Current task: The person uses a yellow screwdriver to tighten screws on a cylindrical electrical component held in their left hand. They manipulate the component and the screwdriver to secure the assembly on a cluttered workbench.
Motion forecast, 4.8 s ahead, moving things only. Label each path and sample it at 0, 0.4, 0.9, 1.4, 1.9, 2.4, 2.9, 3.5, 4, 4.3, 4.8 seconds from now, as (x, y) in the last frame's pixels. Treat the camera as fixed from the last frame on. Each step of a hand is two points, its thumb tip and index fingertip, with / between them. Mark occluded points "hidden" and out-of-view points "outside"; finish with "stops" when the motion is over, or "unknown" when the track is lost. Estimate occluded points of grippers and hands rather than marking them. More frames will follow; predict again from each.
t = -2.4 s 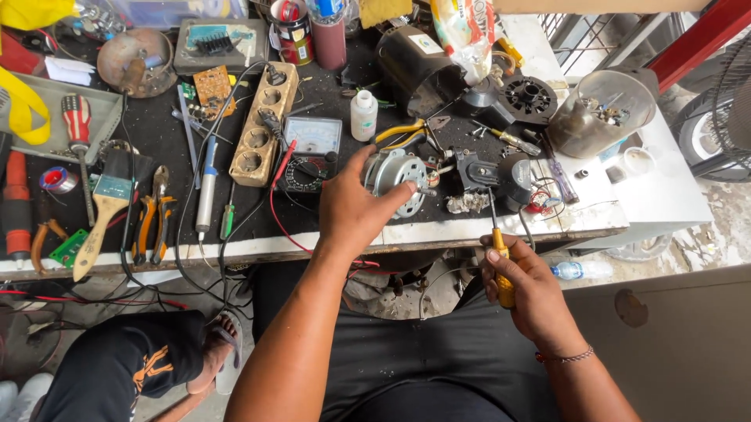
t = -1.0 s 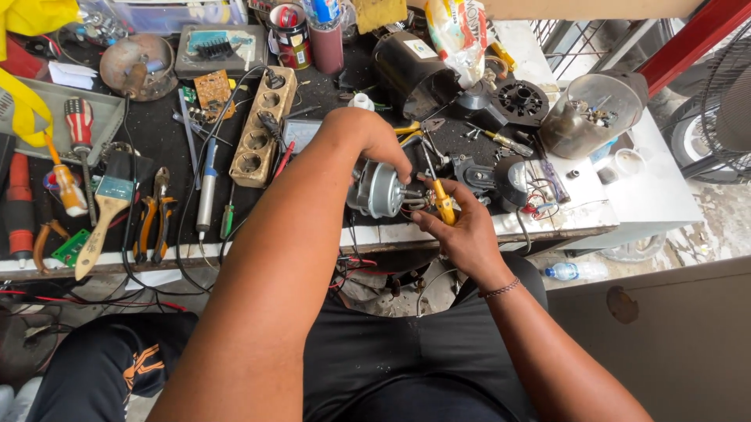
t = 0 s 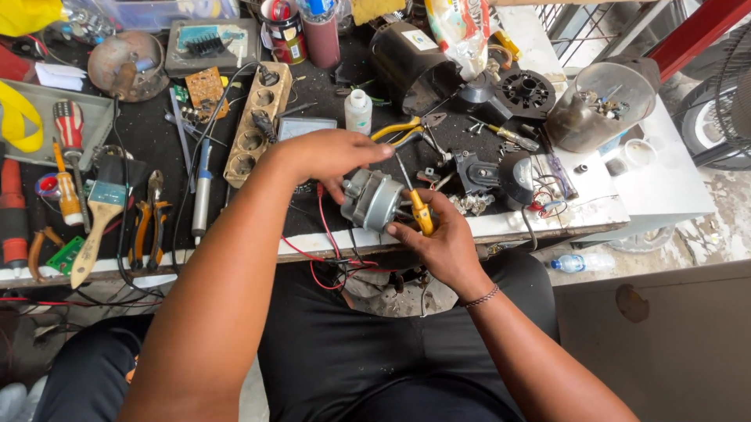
yellow-handled screwdriver: (418, 205) (421, 207) (493, 231) (527, 228) (524, 110) (481, 121) (484, 109) (520, 143) (445, 203) (437, 200) (430, 205)
silver cylindrical electric motor: (372, 199) (374, 200) (379, 195) (387, 185) (379, 188) stops
left hand: (391, 147)/(376, 151) (376, 239)/(343, 178) (393, 224)/(347, 178) (404, 208)/(365, 158) (402, 206)/(353, 163) (397, 211)/(349, 161) (396, 210)/(352, 164) (386, 212)/(353, 174) (384, 216)/(380, 194) (388, 218)/(400, 201) (390, 216)/(398, 206)
right hand: (389, 226)/(406, 193) (394, 228)/(404, 196) (470, 242)/(473, 220) (502, 239)/(506, 217) (501, 133)/(505, 121) (474, 133)/(483, 126) (474, 128)/(476, 116) (479, 158)/(480, 146) (405, 220)/(417, 204) (400, 223)/(417, 204) (401, 219)/(403, 222)

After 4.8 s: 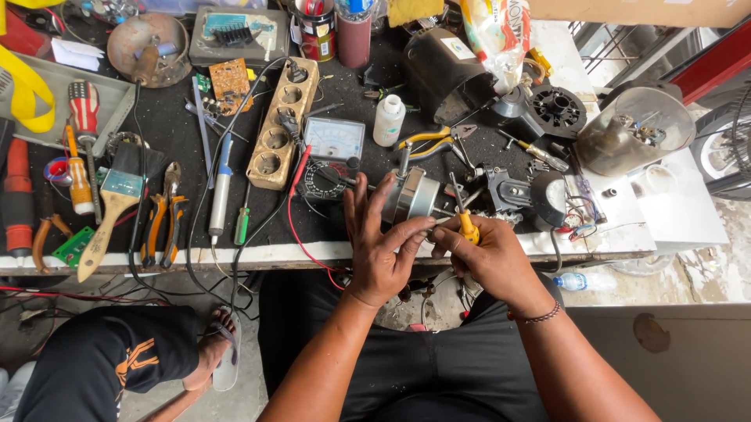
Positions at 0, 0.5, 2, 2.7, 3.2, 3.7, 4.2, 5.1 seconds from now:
yellow-handled screwdriver: (466, 223) (464, 221) (473, 213) (430, 214) (439, 214) (436, 211) (474, 229) (472, 238)
left hand: (425, 231)/(433, 221) (425, 230)/(433, 221) (398, 220)/(406, 209) (400, 221)/(406, 208) (397, 219)/(403, 208) (397, 220)/(402, 207) (388, 210)/(391, 196) (390, 206)/(392, 191)
right hand: (435, 235)/(435, 238) (431, 234)/(429, 236) (434, 227)/(437, 223) (421, 216)/(419, 203) (424, 212)/(429, 202) (422, 209)/(425, 200) (464, 241)/(467, 220) (468, 253)/(464, 225)

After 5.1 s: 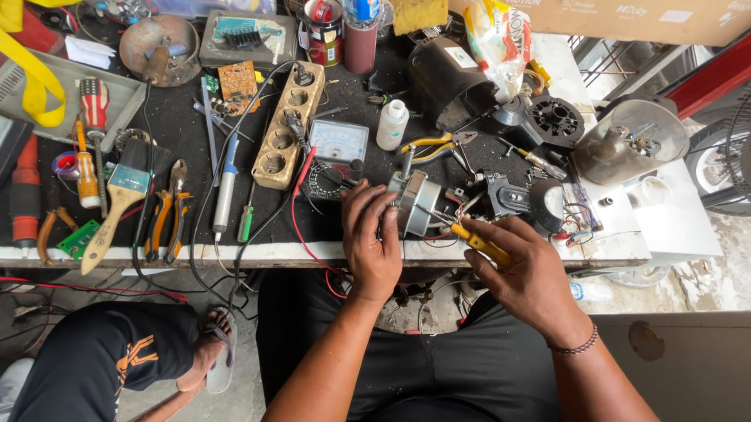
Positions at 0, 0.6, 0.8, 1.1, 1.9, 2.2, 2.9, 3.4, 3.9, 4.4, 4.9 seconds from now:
yellow-handled screwdriver: (473, 239) (478, 235) (478, 237) (476, 234) (477, 236) (477, 236) (476, 236) (479, 232) stops
left hand: (393, 207)/(395, 192) (395, 202)/(400, 188) (394, 203)/(401, 188) (395, 202)/(402, 186) (396, 202)/(404, 188) (396, 201)/(394, 179) (426, 221)/(393, 199) (432, 221)/(396, 201) stops
right hand: (469, 254)/(465, 226) (481, 251)/(486, 230) (481, 252)/(487, 231) (479, 255)/(484, 233) (481, 253)/(487, 231) (482, 254)/(488, 231) (493, 256)/(494, 230) (501, 252)/(512, 221) (516, 237)/(520, 217) (512, 249)/(523, 231) (518, 244)/(510, 243)

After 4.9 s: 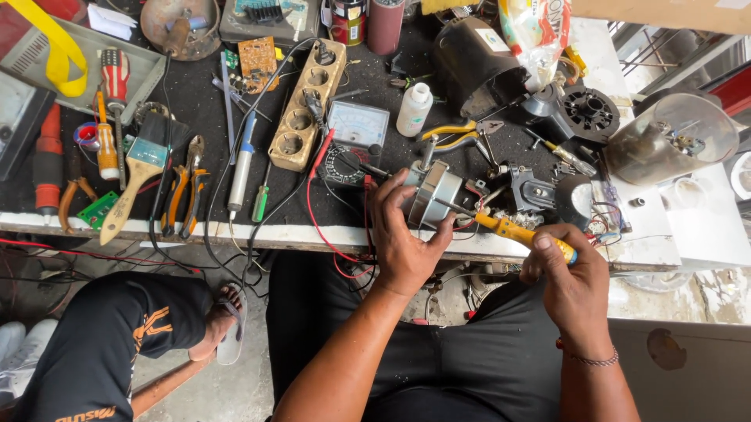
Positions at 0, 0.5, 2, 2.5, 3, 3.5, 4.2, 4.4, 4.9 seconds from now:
yellow-handled screwdriver: (505, 227) (507, 225) (579, 341) (581, 369) (584, 397) (511, 238) (503, 235) stops
right hand: (542, 240)/(532, 238) (532, 250)/(545, 222) (599, 328)/(599, 338) unknown

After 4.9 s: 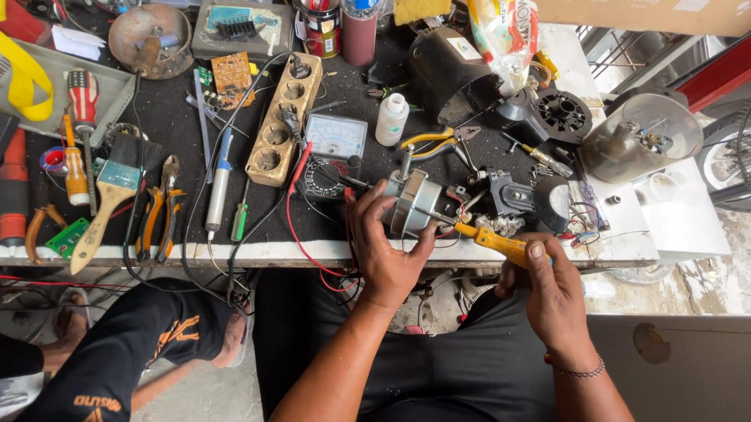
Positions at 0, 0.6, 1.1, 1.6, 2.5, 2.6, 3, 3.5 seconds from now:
right hand: (531, 247)/(515, 246) (529, 244)/(515, 254) (523, 249)/(520, 237) (530, 252)/(526, 240) (525, 242)/(518, 259) (528, 241)/(514, 259) (515, 261)/(510, 240) (499, 261)/(500, 232)

